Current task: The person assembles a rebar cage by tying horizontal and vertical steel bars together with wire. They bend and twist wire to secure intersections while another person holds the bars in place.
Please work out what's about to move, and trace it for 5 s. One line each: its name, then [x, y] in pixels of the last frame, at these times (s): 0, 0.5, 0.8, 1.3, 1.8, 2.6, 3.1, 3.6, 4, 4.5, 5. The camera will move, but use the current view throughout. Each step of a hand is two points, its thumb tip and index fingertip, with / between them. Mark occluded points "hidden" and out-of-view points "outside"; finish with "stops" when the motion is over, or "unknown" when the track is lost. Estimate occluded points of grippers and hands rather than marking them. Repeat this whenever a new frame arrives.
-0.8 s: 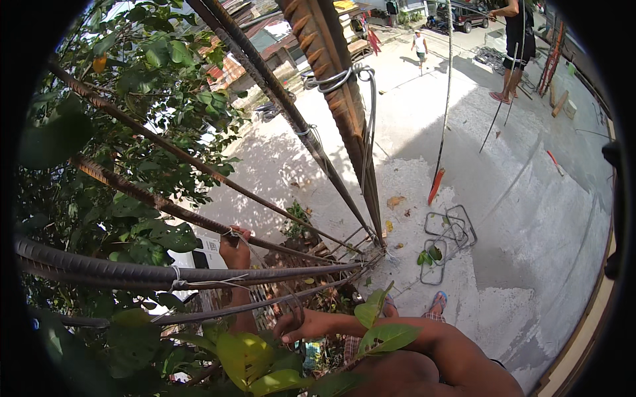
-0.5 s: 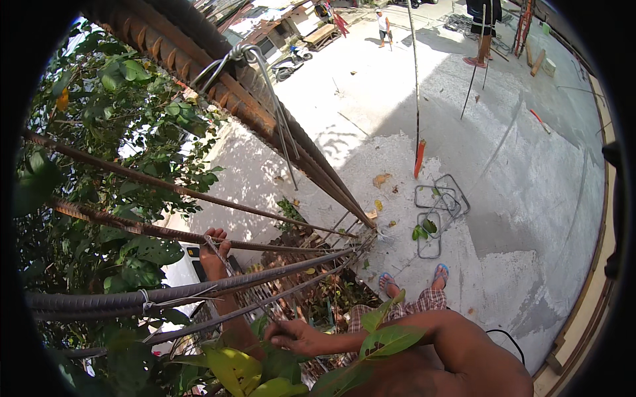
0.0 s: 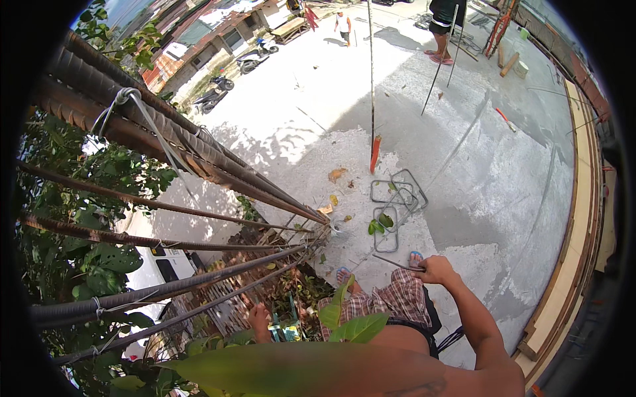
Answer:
steel wire-tying hook tool: [399, 264] [486, 243] [489, 229] [454, 209] [455, 191] [454, 154] [455, 148] [455, 143] [450, 201] [474, 210] [481, 174]
thin piece of tie wire: hidden hidden hidden [377, 249] [381, 242] [392, 223] [463, 171] [467, 170] [459, 205] [479, 228] [500, 181]
left hand: [259, 304]/[259, 303] [401, 270]/[397, 269] [413, 269]/[405, 268] [360, 250]/[360, 255] [335, 234]/[332, 236] [393, 221]/[390, 224] [458, 170]/[463, 174] [452, 153]/[460, 164] [442, 183]/[448, 193] [461, 245]/[458, 236] [500, 172]/[499, 174]
right hand: [413, 277]/[423, 272] [489, 252]/[492, 259] [488, 235]/[490, 239] [463, 218]/[466, 222] [497, 262]/[496, 267] [464, 176]/[462, 177] [477, 171]/[473, 172] [473, 169]/[468, 172] [465, 212]/[466, 215] [495, 208]/[499, 202] [505, 186]/[506, 188]

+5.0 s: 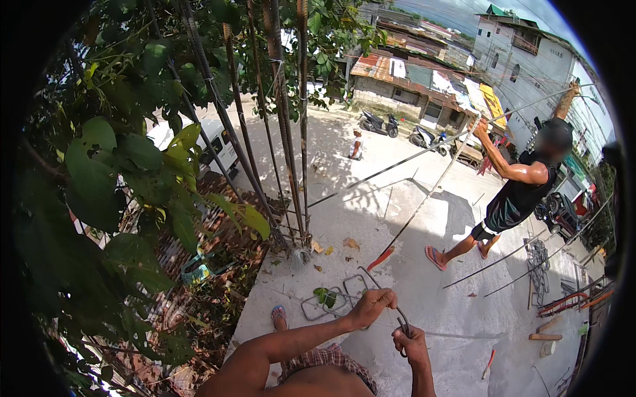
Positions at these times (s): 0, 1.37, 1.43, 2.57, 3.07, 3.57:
steel wire-tying hook tool: [392, 303] [406, 285] [399, 288] hidden hidden [389, 323]
thin piece of tie wire: [394, 317] [372, 294] [371, 296] hidden hidden [316, 316]
left hand: [394, 298]/[395, 305] [365, 271]/[370, 273] [358, 271]/[368, 273] unknown
right hand: [395, 331]/[395, 337] [372, 312]/[374, 313] [370, 313]/[373, 313] [389, 330]/[388, 331] [390, 344]/[389, 345] [385, 340]/[384, 341]

